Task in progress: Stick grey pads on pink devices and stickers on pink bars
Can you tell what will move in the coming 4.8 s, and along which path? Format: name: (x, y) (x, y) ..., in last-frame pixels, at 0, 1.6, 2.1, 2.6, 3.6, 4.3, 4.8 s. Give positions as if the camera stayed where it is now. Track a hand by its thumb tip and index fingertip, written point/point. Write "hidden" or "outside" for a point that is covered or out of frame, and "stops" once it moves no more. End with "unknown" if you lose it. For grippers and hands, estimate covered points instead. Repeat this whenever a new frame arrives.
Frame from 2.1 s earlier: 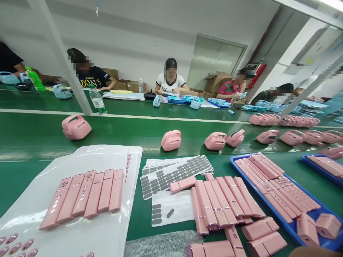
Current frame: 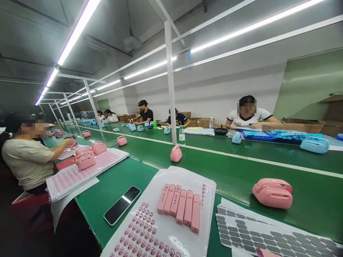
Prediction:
round pink sticker: hidden hidden hidden (178, 243) (175, 237) (175, 237) (178, 246)

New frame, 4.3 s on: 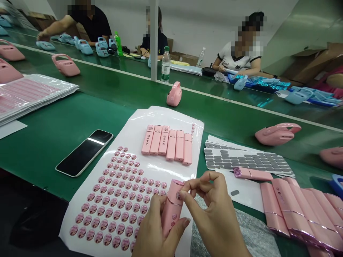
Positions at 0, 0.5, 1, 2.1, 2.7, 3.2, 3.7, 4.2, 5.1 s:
pink bar: (172, 209) (169, 208) (143, 192) (140, 142) stops
pink bar: (253, 173) (253, 173) (257, 175) (137, 208) (124, 210) (120, 219) (133, 222) (152, 223) (159, 224)
round pink sticker: (179, 196) (176, 194) (149, 174) (141, 130) (141, 130) (141, 130) (141, 130) (141, 130) hidden
round pink sticker: hidden hidden hidden hidden hidden hidden (163, 187) (164, 196) (167, 200)
left hand: (182, 211)/(170, 204) (177, 208)/(167, 202) (153, 182)/(145, 184) (149, 200)/(147, 189) (136, 197)/(134, 190) (133, 203)/(133, 207) (137, 210)/(137, 196) (154, 214)/(151, 197) (161, 213)/(158, 199)
right hand: (187, 187)/(199, 185) (193, 180)/(195, 181) (245, 179)/(231, 167) unknown

